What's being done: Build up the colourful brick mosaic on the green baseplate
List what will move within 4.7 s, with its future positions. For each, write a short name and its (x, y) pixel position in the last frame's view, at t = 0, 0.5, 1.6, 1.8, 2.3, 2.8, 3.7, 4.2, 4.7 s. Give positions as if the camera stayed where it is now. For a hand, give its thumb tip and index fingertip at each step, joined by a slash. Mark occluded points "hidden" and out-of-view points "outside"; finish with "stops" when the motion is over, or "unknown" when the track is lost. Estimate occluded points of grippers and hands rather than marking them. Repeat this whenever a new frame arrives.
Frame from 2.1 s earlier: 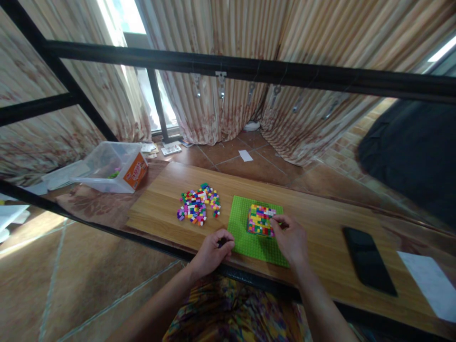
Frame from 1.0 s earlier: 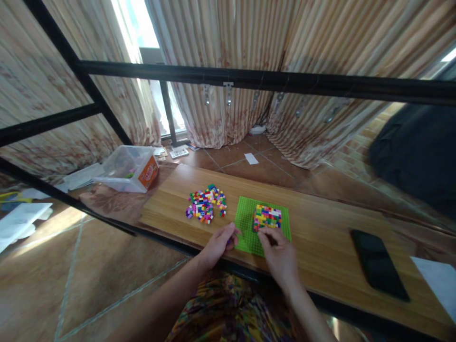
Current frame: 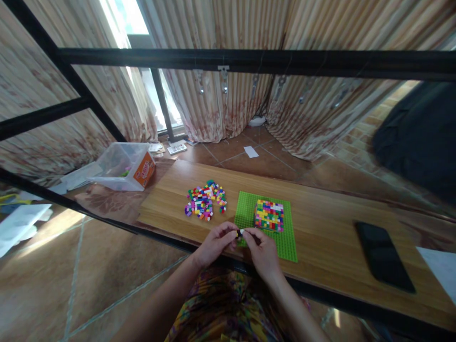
small white brick: (242, 231) (241, 234) (288, 217) (283, 218) (281, 214) (281, 215) (280, 215) hidden hidden
left hand: (238, 234)/(239, 233) (243, 238)/(240, 237) (242, 236)/(238, 237) (242, 236)/(238, 236) (242, 236)/(238, 236) (242, 237)/(238, 236) (243, 236)/(238, 235) (244, 240)/(240, 237) (244, 242)/(240, 240)
right hand: (245, 232)/(240, 235) (245, 233)/(241, 236) (290, 218)/(287, 217) (284, 219)/(279, 217) (284, 219)/(277, 216) (283, 218)/(281, 214) (280, 213)/(279, 213) (252, 234)/(249, 230) (245, 237)/(241, 239)

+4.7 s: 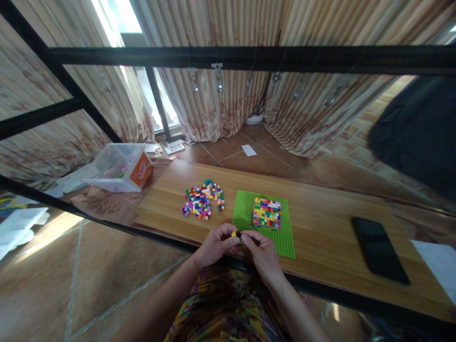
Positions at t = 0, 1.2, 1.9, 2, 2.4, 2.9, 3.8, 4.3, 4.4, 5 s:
small dark blue brick: (240, 236) (279, 215) (280, 213) (280, 214) (279, 214) hidden hidden hidden hidden hidden
small black brick: (238, 234) (237, 231) (237, 231) (237, 231) (237, 231) (238, 231) (244, 231) (266, 221) (267, 217) (264, 212)
right hand: (243, 236)/(239, 237) (281, 216)/(277, 214) (282, 212)/(278, 214) (281, 212)/(278, 213) (280, 212)/(278, 213) (285, 218)/(279, 219) (247, 234)/(243, 232) (268, 224)/(265, 223) (269, 219)/(266, 219) (266, 214)/(263, 216)

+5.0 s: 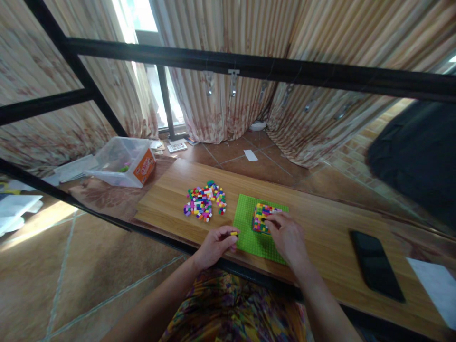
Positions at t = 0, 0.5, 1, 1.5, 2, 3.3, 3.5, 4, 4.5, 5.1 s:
small black brick: hidden hidden hidden (235, 231) (238, 238) (263, 221) stops
small yellow brick: (234, 234) (234, 233) (234, 234) (231, 229) (235, 232) (237, 236) (237, 237) (238, 236) (243, 228) (260, 220)
left hand: (240, 239)/(240, 235) (239, 238)/(240, 234) (240, 238)/(240, 234) (236, 234)/(238, 227) (239, 235)/(242, 233) (242, 238)/(244, 237) (242, 237)/(244, 237) (243, 239)/(244, 237) (248, 230)/(244, 231) (259, 219)/(259, 222)
right hand: (268, 220)/(264, 222) (269, 226)/(263, 220) (270, 230)/(263, 219) (240, 239)/(235, 231) (240, 241)/(238, 241) (269, 226)/(264, 224) (269, 226)/(264, 225) (268, 230)/(263, 229) (271, 233)/(267, 225) (282, 246)/(275, 241)

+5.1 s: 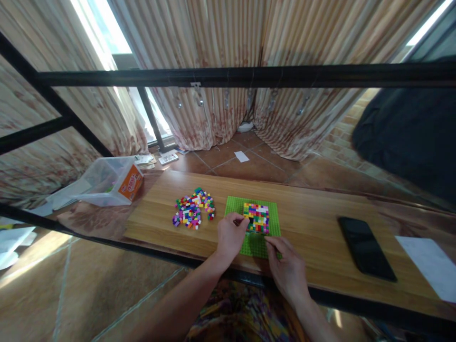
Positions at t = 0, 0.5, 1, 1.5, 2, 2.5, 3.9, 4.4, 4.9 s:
left hand: (247, 220)/(247, 223) (249, 223)/(247, 223) (241, 215)/(243, 219) (247, 216)/(245, 220) (241, 217)/(242, 222) (197, 209)/(202, 209) (238, 259)/(242, 252) (243, 255)/(244, 259) (241, 254)/(242, 255)
right hand: (270, 244)/(264, 239) (268, 244)/(262, 241) (275, 223)/(273, 219) (268, 217)/(267, 210) (280, 226)/(280, 219) (287, 236)/(287, 231) (246, 249)/(242, 248) (243, 251)/(242, 252) (247, 250)/(243, 251)

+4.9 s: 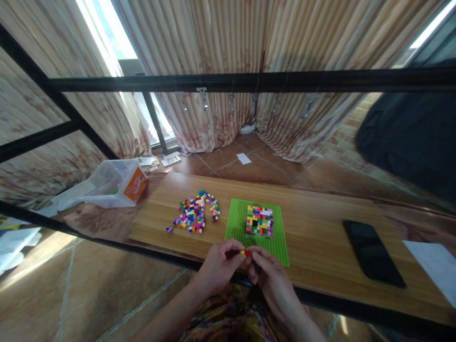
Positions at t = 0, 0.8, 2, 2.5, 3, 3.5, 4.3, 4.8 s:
small yellow brick: (242, 253) (241, 225) (251, 223) stops
small red brick: (247, 254) (265, 253) (277, 232) (268, 226) (260, 224) hidden hidden hidden
left hand: (246, 257)/(247, 259) (240, 229)/(243, 227) (249, 219)/(249, 222) stops
right hand: (252, 253)/(248, 254) (268, 251)/(266, 256) (277, 237)/(275, 233) (268, 226)/(263, 223) (263, 224)/(256, 222) (267, 222)/(265, 222) (262, 219)/(268, 222) (261, 220)/(267, 223)

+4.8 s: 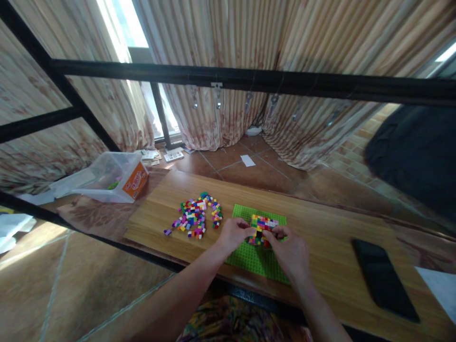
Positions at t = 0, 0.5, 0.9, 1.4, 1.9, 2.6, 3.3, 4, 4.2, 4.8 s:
small dark green brick: hidden (295, 250) (285, 255) (255, 271) hidden hidden hidden hidden hidden hidden
small light purple brick: (166, 233) (166, 233) (166, 233) (166, 233) (164, 236) (186, 246) (226, 279) (205, 269) (195, 261) (219, 261)
small dark purple brick: (170, 232) (170, 232) (170, 232) (170, 232) (168, 234) (189, 244) (228, 280) (216, 252) (205, 235) hidden
left hand: (254, 230)/(251, 232) (252, 226)/(247, 235) (250, 228)/(247, 238) (205, 243)/(208, 240) (166, 240)/(166, 228) (187, 250)/(189, 237) (227, 287)/(230, 284) (211, 270)/(210, 276) (199, 260)/(200, 265) (223, 263)/(226, 266)
right hand: (265, 230)/(271, 234) (296, 248)/(294, 237) (287, 250)/(281, 243) (253, 272)/(249, 265) (216, 238)/(214, 237) (194, 244)/(193, 242) (228, 284)/(224, 284) (217, 252)/(212, 253) (209, 234)/(205, 238) (223, 262)/(215, 260)

